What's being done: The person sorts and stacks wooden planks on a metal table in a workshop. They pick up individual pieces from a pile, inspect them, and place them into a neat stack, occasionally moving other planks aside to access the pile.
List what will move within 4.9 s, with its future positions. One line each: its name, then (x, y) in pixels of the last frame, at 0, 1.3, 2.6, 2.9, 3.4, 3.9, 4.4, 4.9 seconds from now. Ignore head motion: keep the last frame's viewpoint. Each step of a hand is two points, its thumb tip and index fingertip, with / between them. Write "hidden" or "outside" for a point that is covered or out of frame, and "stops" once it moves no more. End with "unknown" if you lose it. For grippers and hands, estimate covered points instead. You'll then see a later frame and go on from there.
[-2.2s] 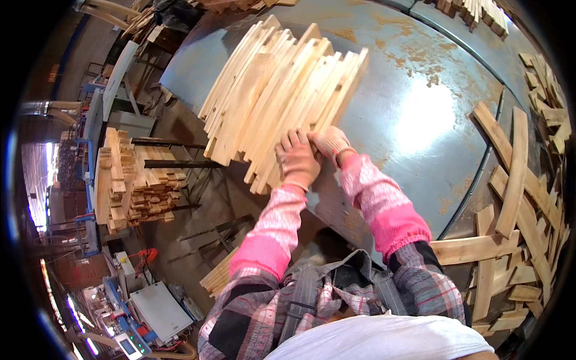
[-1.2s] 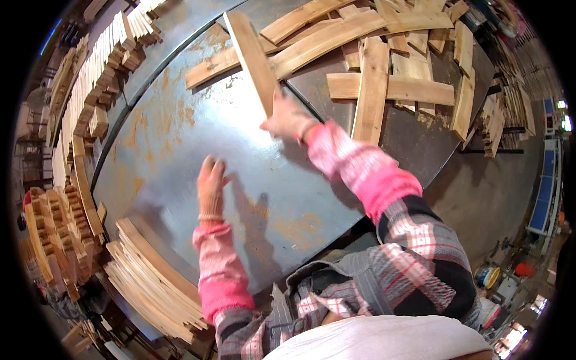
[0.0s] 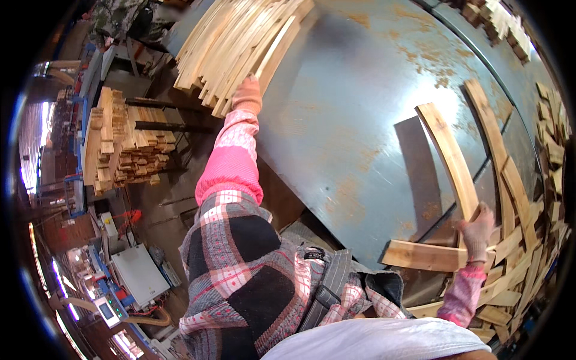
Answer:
curved wooden plank: (277, 49) (264, 47) hidden hidden hidden hidden hidden hidden
curved wooden plank: (452, 162) (267, 64) (266, 69) stops
curved wooden plank: (432, 256) (432, 256) (417, 218) (399, 176) (379, 140) (379, 143) (380, 148) (353, 152)
curved wooden plank: hidden (468, 295) (432, 263) (436, 255) (385, 160) (390, 149) (389, 149) (371, 160)
curved wooden plank: hidden hidden hidden hidden (514, 232) (505, 199) (407, 152) (388, 167)
left hand: (253, 90)/(252, 80) (279, 43)/(274, 30) (423, 209)/(424, 203) (403, 174)/(397, 168) (384, 168)/(369, 134) (380, 172)/(364, 136) (398, 173)/(370, 136) (352, 138)/(377, 140)
right hand: (460, 222)/(477, 204) (424, 285)/(435, 297) (407, 304)/(437, 301) (382, 297)/(413, 298) (359, 222)/(374, 205) (502, 214)/(508, 206) (401, 151)/(399, 160) (407, 229)/(404, 231)

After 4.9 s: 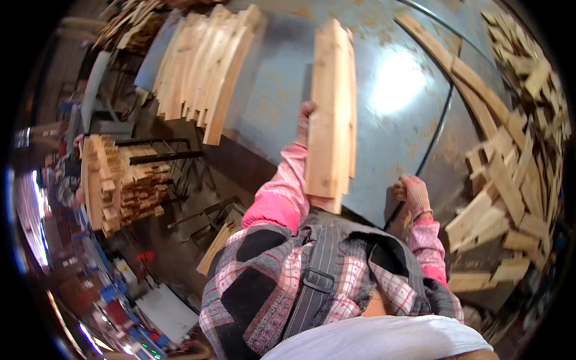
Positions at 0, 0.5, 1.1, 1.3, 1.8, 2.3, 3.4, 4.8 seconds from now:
curved wooden plank: (322, 117) (282, 114) (245, 89) (246, 104) (260, 110) (241, 78) hidden hidden
curved wooden plank: (340, 119) (295, 121) (249, 99) (259, 115) (272, 119) (247, 82) hidden hidden
curved wooden plank: (350, 112) (310, 107) (299, 104) (296, 103) (288, 101) (256, 86) (270, 73) hidden
curved wooden plank: hidden (478, 164) (478, 164) (478, 164) (478, 164) (478, 164) (367, 112) (351, 109)
curved wooden plank: (486, 94) (486, 94) hidden hidden hidden hidden (469, 83) (351, 114)
curved wooden plank: (445, 63) (445, 63) (445, 63) (445, 63) (445, 63) (445, 63) (445, 63) (368, 125)
left hand: (316, 104)/(341, 101) (266, 85)/(300, 74) (238, 90)/(237, 88) (241, 79)/(249, 81) (265, 71)/(274, 70) (239, 92)/(233, 83) (340, 123)/(339, 115) (355, 113)/(342, 101)
right hand: (401, 179)/(398, 182) (402, 183)/(399, 184) (407, 182)/(407, 181) (398, 181)/(397, 181) (368, 182)/(368, 179) (391, 179)/(404, 172) (496, 114)/(498, 98) (346, 138)/(347, 132)

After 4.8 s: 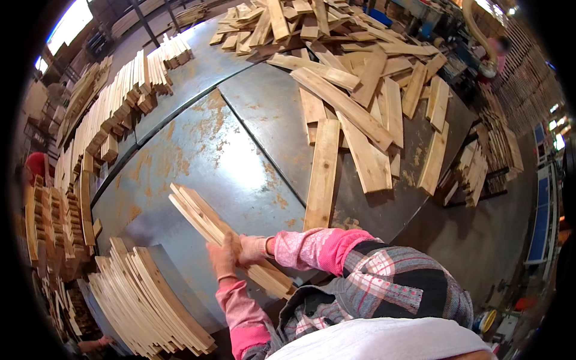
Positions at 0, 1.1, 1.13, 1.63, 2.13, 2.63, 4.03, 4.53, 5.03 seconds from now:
curved wooden plank: (220, 243) (226, 257) (227, 258) (201, 298) (183, 286) (169, 285) hidden hidden hidden
curved wooden plank: (229, 238) (233, 250) (234, 251) (209, 286) (188, 282) (171, 287) hidden hidden hidden
curved wooden plank: (239, 236) (238, 253) (240, 254) (219, 284) (192, 281) (177, 286) hidden hidden hidden
curved wooden plank: (322, 175) (241, 247) (242, 252) (211, 284) (196, 282) (185, 284) (190, 275) hidden hidden
curved wooden plank: (342, 106) (342, 106) (342, 106) (342, 106) (342, 106) (338, 104) (253, 204) (251, 200) (242, 182)
curved wooden plank: hidden hidden hidden hidden hidden hidden (263, 194) (262, 198) (248, 182)
curved wooden plank: hidden hidden hidden hidden hidden hidden (290, 88) (294, 79) (265, 156)
left hand: (230, 236)/(216, 240) (242, 241)/(215, 247) (241, 243)/(213, 248) (185, 281)/(188, 258) (174, 285)/(174, 288) (187, 279)/(173, 274) (278, 207)/(250, 212) (278, 213)/(248, 218) (264, 188)/(249, 193)
right hand: (242, 260)/(240, 253) (259, 254)/(253, 247) (261, 254)/(256, 248) (307, 229)/(310, 231) (319, 212)/(320, 204) (373, 143)/(379, 126) (288, 199)/(288, 189) (287, 107)/(292, 100) (289, 205)/(273, 186)

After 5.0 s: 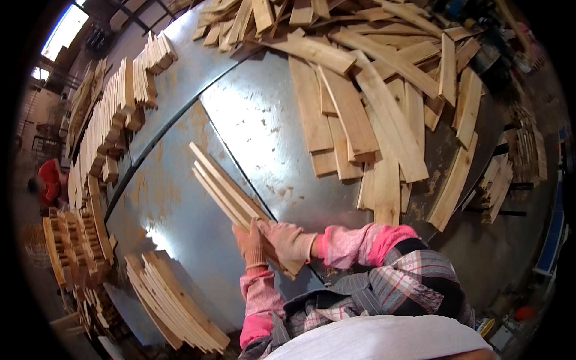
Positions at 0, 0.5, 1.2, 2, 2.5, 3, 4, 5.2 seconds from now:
curved wooden plank: (232, 214) (227, 215) (235, 240) (186, 328) (173, 331) hidden hidden hidden
curved wooden plank: (239, 211) (238, 212) (258, 208) (201, 300) (185, 310) hidden hidden hidden
curved wooden plank: (245, 202) (237, 200) (247, 209) (190, 313) (177, 326) hidden hidden hidden
curved wooden plank: (320, 54) (300, 57) (239, 220) (184, 319) hidden hidden hidden hidden
short wooden plank: hidden hidden hidden hidden hidden (402, 175) (495, 143) (478, 163)
curved wooden plank: (454, 183) (454, 183) (454, 183) (454, 183) (454, 183) (454, 183) (454, 183) (429, 216)
curved wooden plank: hidden hidden hidden hidden hidden hidden (302, 186) (224, 187)
left hand: (255, 219)/(242, 221) (254, 224)/(233, 221) (269, 212)/(248, 207) (215, 320)/(198, 311) (200, 324)/(197, 321) (277, 227)/(266, 205) (290, 175)/(289, 176) (257, 170)/(249, 168)
right hand: (277, 244)/(263, 221) (322, 75)/(326, 49) (276, 234)/(274, 224) (226, 322)/(231, 315) (216, 320)/(219, 308) (366, 261)/(392, 230) (485, 155)/(489, 160) (430, 264)/(428, 233)

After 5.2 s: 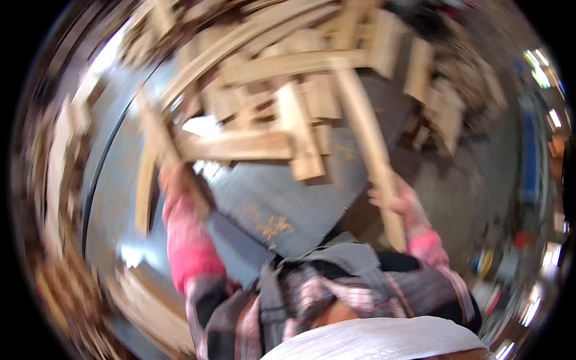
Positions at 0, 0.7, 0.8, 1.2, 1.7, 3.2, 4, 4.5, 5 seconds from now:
curved wooden plank: (371, 148) (228, 181) (232, 184) (233, 183) (204, 230) (197, 277) (171, 274) hidden hidden
curved wooden plank: (171, 153) (219, 176) (222, 176) (225, 176) (198, 221) (195, 271) (170, 274) hidden hidden
curved wooden plank: (146, 184) (146, 184) (154, 188) (178, 206) (183, 225) (182, 273) (162, 276) hidden hidden
curved wooden plank: (225, 49) (225, 49) (225, 49) (225, 49) (225, 49) (195, 267) (174, 268) stops
short wooden plank with knot: hidden hidden hidden hidden hidden hidden (183, 145) (169, 153) (152, 210)
curved wooden plank: hidden hidden hidden hidden hidden hidden hidden (152, 93) (165, 114)
left hand: (196, 132)/(194, 134) (185, 193)/(171, 191) (163, 196)/(149, 197) (194, 213)/(196, 214) (214, 227)/(193, 226) (176, 271)/(180, 255) (176, 257)/(159, 256) (203, 201)/(187, 193) (182, 233)/(193, 216)
right hand: (384, 204)/(380, 172) (241, 208)/(250, 196) (247, 210)/(255, 197) (245, 209)/(251, 198) (205, 216)/(213, 194) (240, 233)/(244, 235) (233, 181)/(237, 172) (200, 93)/(207, 76) (174, 131)/(178, 118)

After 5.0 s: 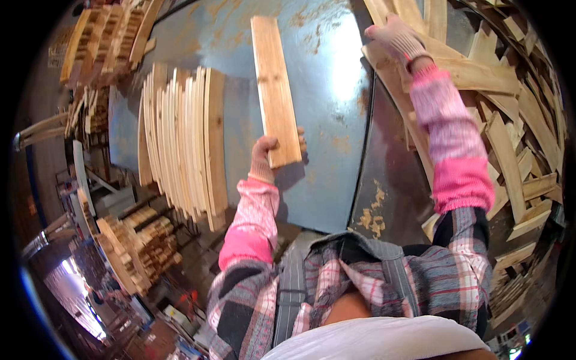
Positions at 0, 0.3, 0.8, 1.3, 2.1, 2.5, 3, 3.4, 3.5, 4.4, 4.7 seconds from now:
short wooden plank with knot: (275, 90) (283, 85) (283, 85) (244, 128) (206, 139) (355, 109) (512, 257) (520, 246) stops
curved wooden plank: (383, 18) (297, 93) (297, 101) (253, 141) hidden hidden hidden hidden hidden hidden hidden
curved wooden plank: hidden (429, 82) (426, 65) (291, 141) hidden hidden hidden hidden hidden hidden hidden
long curved wooden plank: hidden hidden hidden hidden hidden (504, 188) (504, 188) (499, 178) (500, 175) (421, 83) (421, 83)
curved wooden plank: hidden hidden hidden hidden hidden (464, 214) (464, 214) (464, 214) (464, 214) (419, 158) (419, 155)
left hand: (276, 139)/(300, 128) (310, 131)/(301, 121) (311, 131)/(300, 120) (269, 170)/(248, 152) (215, 204)/(218, 176) (325, 186)/(334, 163) (399, 122)/(374, 116) (398, 130)/(360, 113) (400, 128)/(367, 110) (357, 192)/(357, 181) (341, 204)/(339, 191)
right hand: (366, 37)/(376, 29) (308, 170)/(312, 144) (412, 92)/(448, 80) (298, 165)/(307, 145) (223, 175)/(226, 166) (333, 211)/(337, 193) (497, 271)/(494, 269) (508, 215)/(522, 199) (509, 213)/(521, 196) (435, 209)/(461, 175) (439, 210)/(464, 177)

